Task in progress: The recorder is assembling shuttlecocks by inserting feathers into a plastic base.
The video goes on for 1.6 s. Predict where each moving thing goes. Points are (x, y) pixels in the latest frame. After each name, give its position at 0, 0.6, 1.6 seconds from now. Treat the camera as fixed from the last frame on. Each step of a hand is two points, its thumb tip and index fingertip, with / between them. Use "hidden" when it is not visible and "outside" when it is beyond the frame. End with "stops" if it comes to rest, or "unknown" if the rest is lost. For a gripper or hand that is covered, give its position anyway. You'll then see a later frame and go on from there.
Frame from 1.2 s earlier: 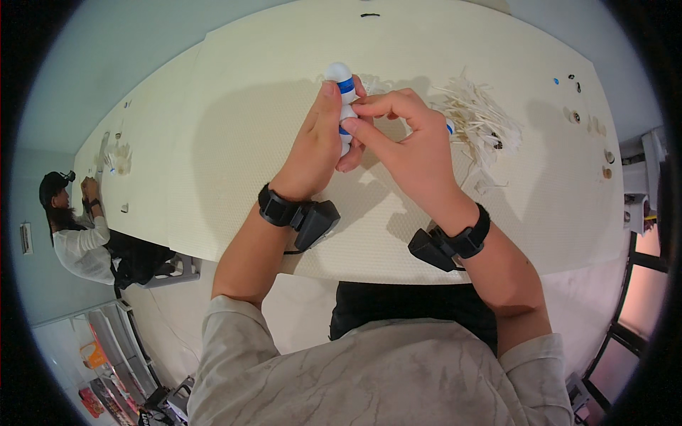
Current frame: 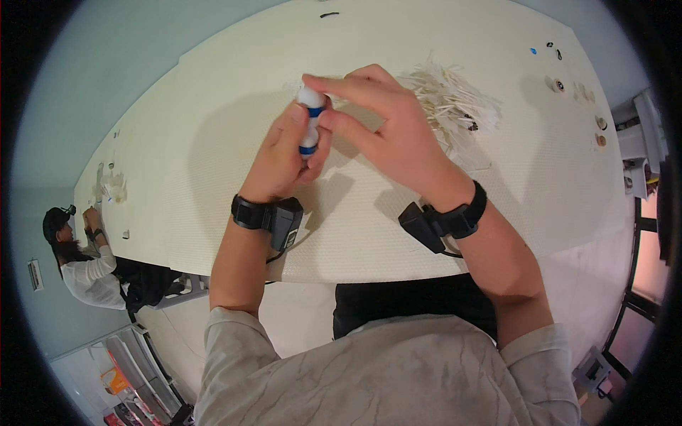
stacked white shuttlecock bases with blue bands: (310, 120) (245, 92) (385, 157)
stack of white plastic lattice frames: hidden (303, 89) (436, 89)
left hand: (294, 93)/(335, 109) (235, 73)/(261, 77) (382, 137)/(395, 156)
right hand: (330, 116)/(312, 81) (332, 108)/(308, 64) (421, 108)/(446, 55)

